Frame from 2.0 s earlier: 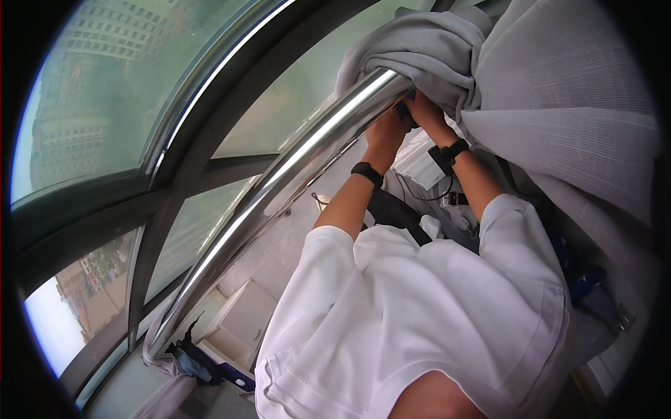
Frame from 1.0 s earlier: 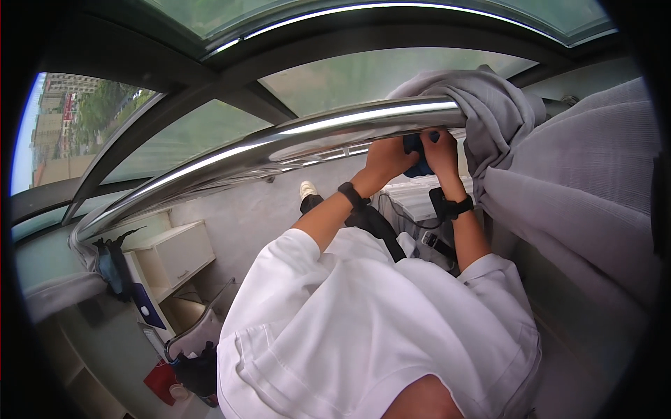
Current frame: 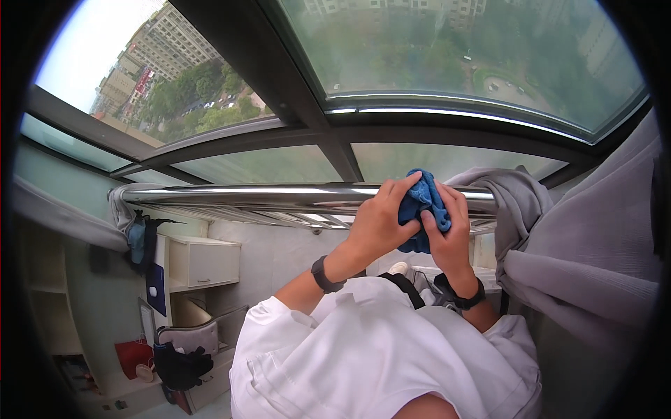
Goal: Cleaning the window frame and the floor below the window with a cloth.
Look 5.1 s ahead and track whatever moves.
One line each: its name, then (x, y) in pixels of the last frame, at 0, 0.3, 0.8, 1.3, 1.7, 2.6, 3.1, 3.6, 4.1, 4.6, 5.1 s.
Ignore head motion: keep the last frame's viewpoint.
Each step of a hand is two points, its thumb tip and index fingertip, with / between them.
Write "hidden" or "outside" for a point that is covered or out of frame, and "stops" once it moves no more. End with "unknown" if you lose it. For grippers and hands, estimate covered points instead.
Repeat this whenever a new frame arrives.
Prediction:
blue cleaning cloth: (421, 207) (420, 55) (392, 55) outside (455, 68) (524, 96) (596, 122) (578, 157) (581, 161) (494, 147) (351, 147)
left hand: (420, 218)/(421, 171) (406, 89)/(425, 26) (390, 80)/(390, 34) outside (445, 83)/(462, 38) (507, 105)/(543, 79) (590, 123)/(610, 121) (576, 156)/(592, 155) (583, 162)/(593, 159) (483, 157)/(501, 138) (349, 160)/(350, 126)
right hand: (428, 213)/(440, 180) (399, 99)/(466, 30) (383, 78)/(410, 37) outside (455, 78)/(476, 44) (525, 103)/(545, 83) (593, 124)/(606, 122) (577, 153)/(585, 157) (581, 159)/(590, 164) (492, 148)/(508, 138) (355, 152)/(360, 130)

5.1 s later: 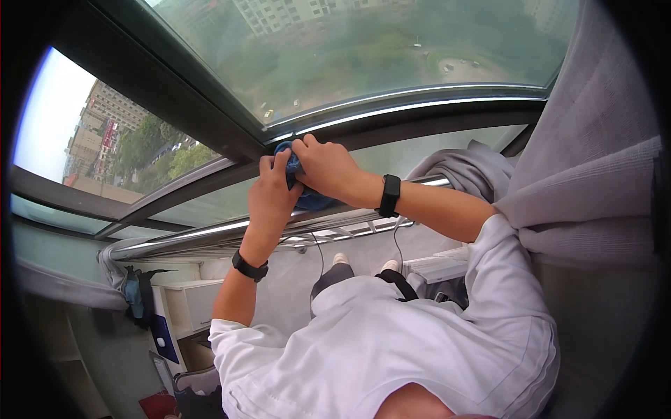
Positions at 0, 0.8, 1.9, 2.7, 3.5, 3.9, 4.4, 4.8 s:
blue cleaning cloth: (297, 171) (356, 183) (207, 241) (213, 243) (187, 300) (165, 310) (167, 291) (170, 306)
left hand: (299, 183)/(290, 152) (356, 193)/(345, 161) (215, 250)/(194, 229) (223, 252)/(199, 233) (190, 303)/(179, 296) (171, 310)/(161, 310) (171, 294)/(163, 291) (173, 306)/(167, 305)
right hand: (302, 174)/(302, 152) (352, 179)/(358, 162) (209, 248)/(203, 231) (218, 248)/(210, 231) (185, 299)/(183, 290) (167, 309)/(162, 303) (167, 292)/(165, 285) (169, 305)/(168, 300)

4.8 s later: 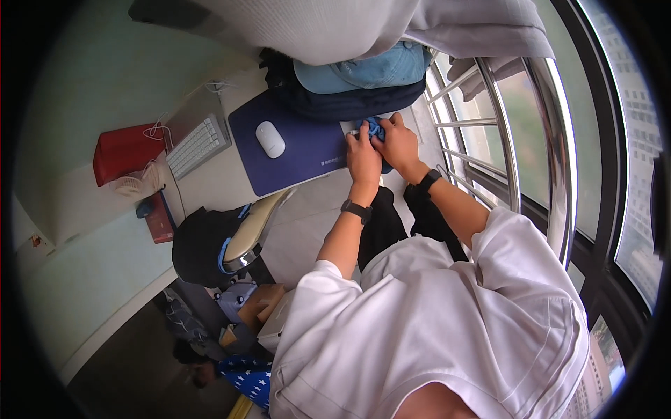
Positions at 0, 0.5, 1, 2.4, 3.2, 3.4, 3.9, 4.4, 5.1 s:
blue cleaning cloth: (373, 133) (371, 147) (397, 148) (370, 142) (372, 162) (297, 159) (237, 182) (238, 175) (233, 172)
left hand: (375, 142)/(368, 122) (376, 155)/(366, 133) (396, 159)/(391, 135) (373, 152)/(367, 130) (369, 168)/(355, 144) (298, 168)/(277, 150) (237, 180)/(230, 180) (238, 172)/(229, 177) (240, 168)/(227, 170)
right hand: (377, 136)/(382, 124) (375, 148)/(381, 135) (394, 148)/(407, 136) (370, 140)/(382, 131) (367, 154)/(379, 143) (297, 158)/(300, 138) (233, 179)/(234, 174) (234, 174)/(234, 168) (229, 167)/(229, 163)

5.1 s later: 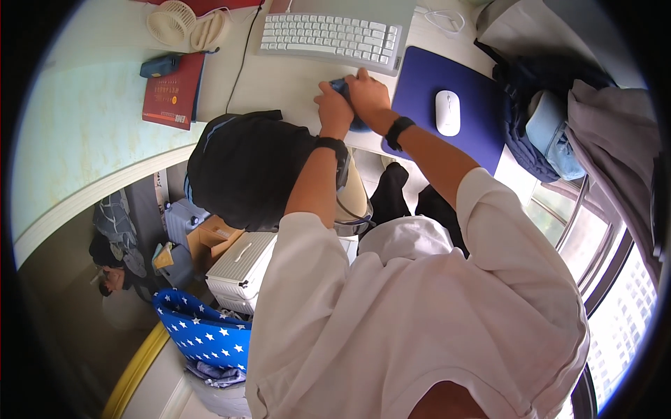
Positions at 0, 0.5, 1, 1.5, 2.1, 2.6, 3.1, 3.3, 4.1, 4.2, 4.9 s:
blue cleaning cloth: (344, 96) (346, 97) (354, 117) (358, 112) (532, 264) (557, 326) (580, 326) (581, 317) (595, 298) (583, 312) (596, 294)
left hand: (352, 97)/(328, 86) (354, 96)/(333, 79) (359, 116)/(341, 94) (370, 114)/(355, 91) (519, 261)/(541, 246) (544, 325)/(568, 318) (578, 325)/(594, 317) (578, 316)/(593, 310) (590, 300)/(600, 296) (580, 312)/(590, 309) (593, 294)/(602, 286)
right hand: (353, 90)/(352, 84) (358, 90)/(357, 84) (365, 106)/(367, 102) (374, 112)/(381, 102) (501, 288)/(549, 271) (542, 326)/(560, 337) (575, 326)/(582, 333) (574, 320)/(581, 324) (583, 302)/(589, 305) (574, 314)/(581, 316) (587, 300)/(594, 299)

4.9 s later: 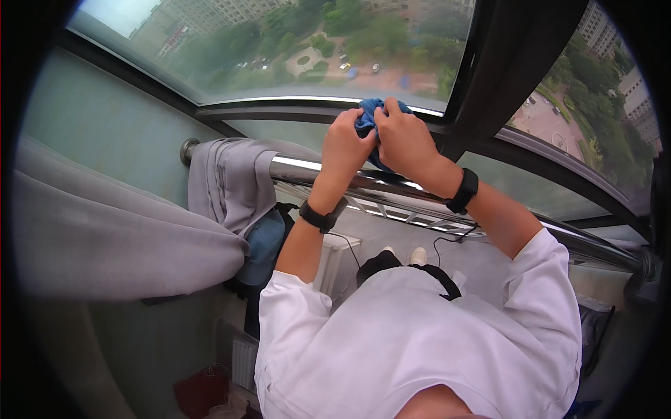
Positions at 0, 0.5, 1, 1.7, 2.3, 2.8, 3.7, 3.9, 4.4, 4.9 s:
blue cleaning cloth: (374, 119) (308, 114) (236, 108) (268, 113) (246, 113) (319, 121) (398, 137) (409, 140) (368, 131) (276, 115)
left hand: (376, 127)/(362, 109) (311, 114)/(303, 103) (232, 112)/(232, 111) (268, 121)/(260, 117) (249, 120)/(242, 121) (319, 129)/(311, 121) (392, 150)/(390, 132) (402, 153)/(400, 134) (363, 137)/(357, 120) (272, 123)/(271, 121)
right hand: (387, 138)/(383, 118) (317, 125)/(318, 113) (231, 126)/(232, 119) (279, 135)/(272, 117) (257, 133)/(251, 117) (325, 138)/(322, 116) (402, 153)/(408, 129) (412, 154)/(417, 131) (370, 137)/(369, 117) (276, 130)/(279, 122)

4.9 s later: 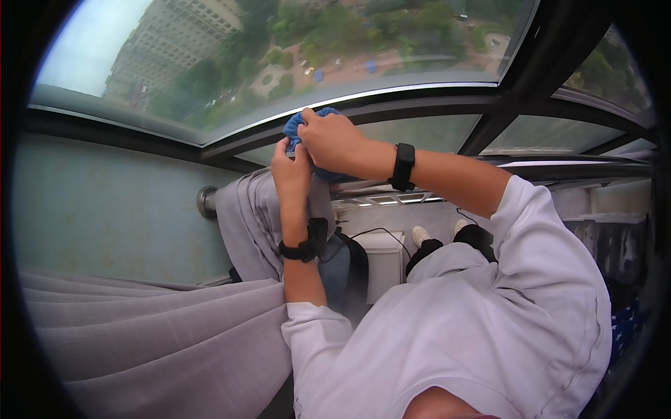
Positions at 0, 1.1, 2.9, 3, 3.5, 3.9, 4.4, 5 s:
blue cleaning cloth: (304, 131) (344, 119) (184, 83) (288, 5) (410, 59) (398, 15) (469, 149) (592, 159)
left hand: (302, 141)/(296, 140) (340, 126)/(329, 120) (173, 123)/(158, 112) outside (430, 82)/(388, 39) (429, 43)/(376, 1) (468, 166)/(446, 132) (592, 174)/(588, 148)
right hand: (313, 147)/(313, 137) (353, 139)/(339, 108) (214, 110)/(170, 90) outside (419, 83)/(424, 54) (407, 56)/(421, 18) (475, 172)/(479, 140) (588, 179)/(597, 159)

